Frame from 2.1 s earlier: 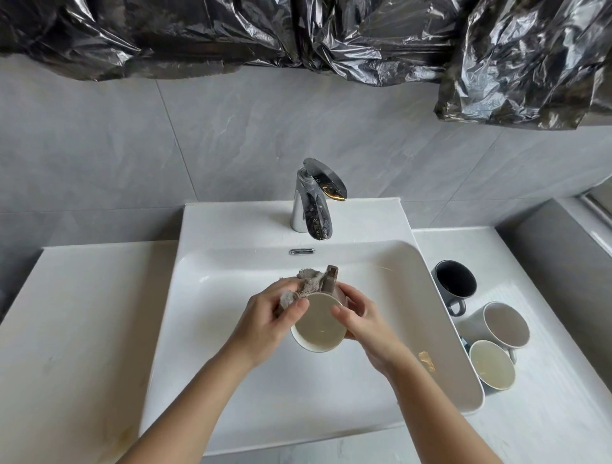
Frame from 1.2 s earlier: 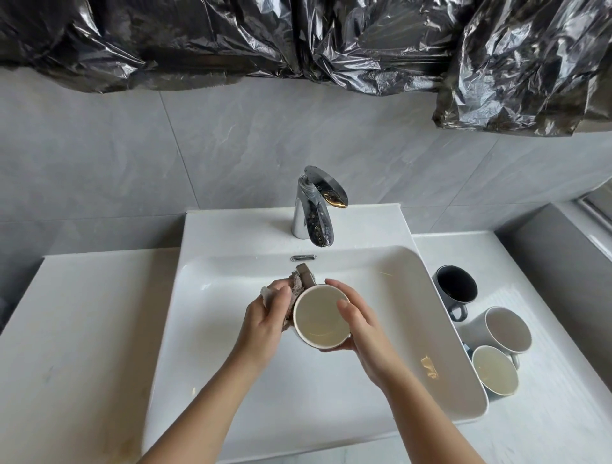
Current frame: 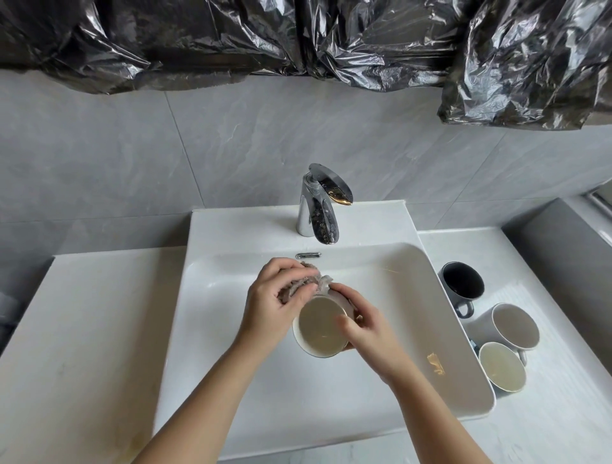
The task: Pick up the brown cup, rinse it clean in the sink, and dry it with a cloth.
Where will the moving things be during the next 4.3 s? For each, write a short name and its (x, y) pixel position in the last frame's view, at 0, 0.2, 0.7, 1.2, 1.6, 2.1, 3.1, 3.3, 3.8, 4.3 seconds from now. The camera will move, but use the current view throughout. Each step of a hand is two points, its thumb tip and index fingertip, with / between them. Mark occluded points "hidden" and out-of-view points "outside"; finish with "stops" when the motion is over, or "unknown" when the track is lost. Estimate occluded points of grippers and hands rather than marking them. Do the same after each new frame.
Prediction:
brown mug with angular handle: (322, 322) (326, 338) (331, 342) (333, 336) (337, 306) (319, 312) (313, 321) (317, 315) (339, 309) (344, 298)
grey cloth: (304, 286) (302, 294) (294, 296) (292, 294) (303, 298) (298, 281) (280, 329) (282, 319) (304, 285) (300, 305)
left hand: (314, 283)/(318, 274) (307, 281)/(312, 286) (301, 278)/(314, 279) (317, 300)/(318, 284) (316, 301)/(317, 287) (292, 274)/(305, 274) (301, 293)/(308, 297) (299, 279)/(309, 287) (311, 298)/(325, 268) (297, 272)/(300, 302)
right hand: (335, 320)/(326, 289) (336, 332)/(324, 298) (349, 322)/(323, 300) (356, 302)/(312, 314) (357, 300)/(321, 300) (341, 302)/(315, 299) (318, 303)/(327, 291) (311, 318)/(328, 269) (346, 285)/(323, 291) (369, 311)/(327, 290)

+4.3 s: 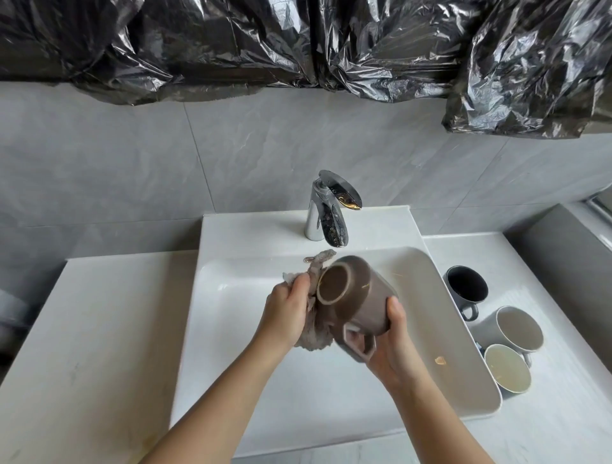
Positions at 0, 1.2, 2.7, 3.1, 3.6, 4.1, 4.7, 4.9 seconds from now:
brown mug with angular handle: (356, 298) (316, 322) (310, 323) (320, 318) (288, 325) (282, 333) (356, 329) (433, 320)
grey cloth: (312, 306) (284, 336) (268, 311) (272, 310) (152, 284) (148, 347) (146, 357) (146, 357)
left hand: (309, 274)/(312, 304) (285, 308)/(294, 320) (274, 303)/(283, 320) (269, 320)/(279, 330) (148, 300)/(145, 289) (181, 340)/(174, 325) (301, 327)/(309, 322) (380, 327)/(387, 324)
right hand: (381, 310)/(338, 291) (305, 351)/(325, 296) (309, 338)/(328, 290) (322, 321)/(327, 299) (284, 331)/(307, 293) (274, 340)/(297, 298) (344, 340)/(370, 285) (420, 325)/(448, 274)

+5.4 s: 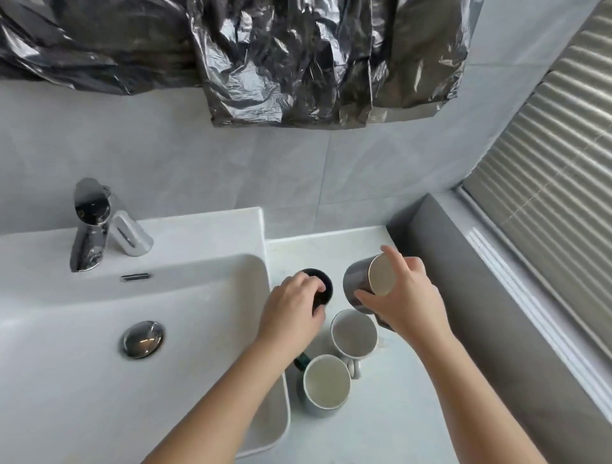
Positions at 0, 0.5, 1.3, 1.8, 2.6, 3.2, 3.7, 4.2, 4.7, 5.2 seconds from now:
brown mug with angular handle: (369, 283) (394, 308) (394, 294) (387, 259) (373, 255) (373, 255) (362, 252) (328, 237) (319, 236) (321, 236)
teal mug with cream interior: (324, 385) (331, 385) (365, 310) (349, 238) (332, 253) (330, 251) (324, 249) (294, 245) (284, 245) (287, 243)
left hand: (322, 299)/(325, 282) (363, 378)/(327, 331) (368, 325)/(350, 285) (367, 233)/(334, 213) (349, 242)/(318, 233) (351, 230)/(317, 230) (328, 255)/(330, 227) (301, 251)/(293, 221) (292, 251)/(281, 223) (289, 256)/(289, 230)
right hand: (360, 291)/(380, 247) (385, 311)/(398, 280) (385, 299)/(398, 268) (378, 257)/(391, 234) (361, 258)/(376, 234) (367, 264)/(388, 230) (356, 259)/(373, 236) (319, 245)/(341, 224) (310, 245)/(333, 223) (314, 247)/(339, 219)

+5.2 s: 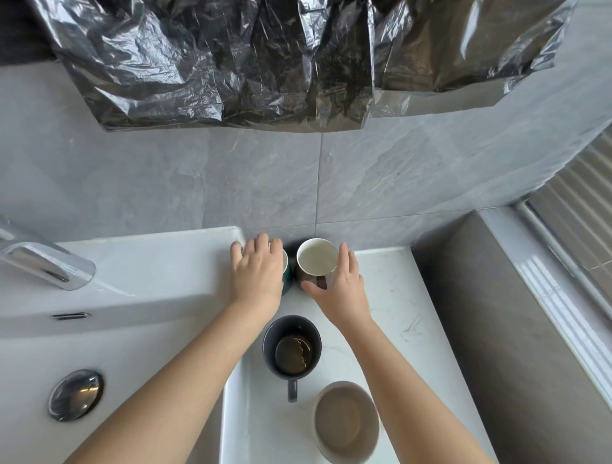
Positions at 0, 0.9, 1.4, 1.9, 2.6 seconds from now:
black mug: (292, 347) (313, 349) (376, 303) (369, 267) (369, 259)
light grey mug: (344, 422) (373, 386) (419, 310) (406, 269) (408, 261)
left hand: (270, 293)/(270, 259) (320, 376)/(324, 318) (384, 327)/(379, 282) (381, 283)/(367, 246) (382, 272)/(357, 231)
right hand: (304, 282)/(343, 244) (355, 415)/(378, 344) (407, 326)/(425, 274) (398, 283)/(415, 238) (401, 272)/(436, 238)

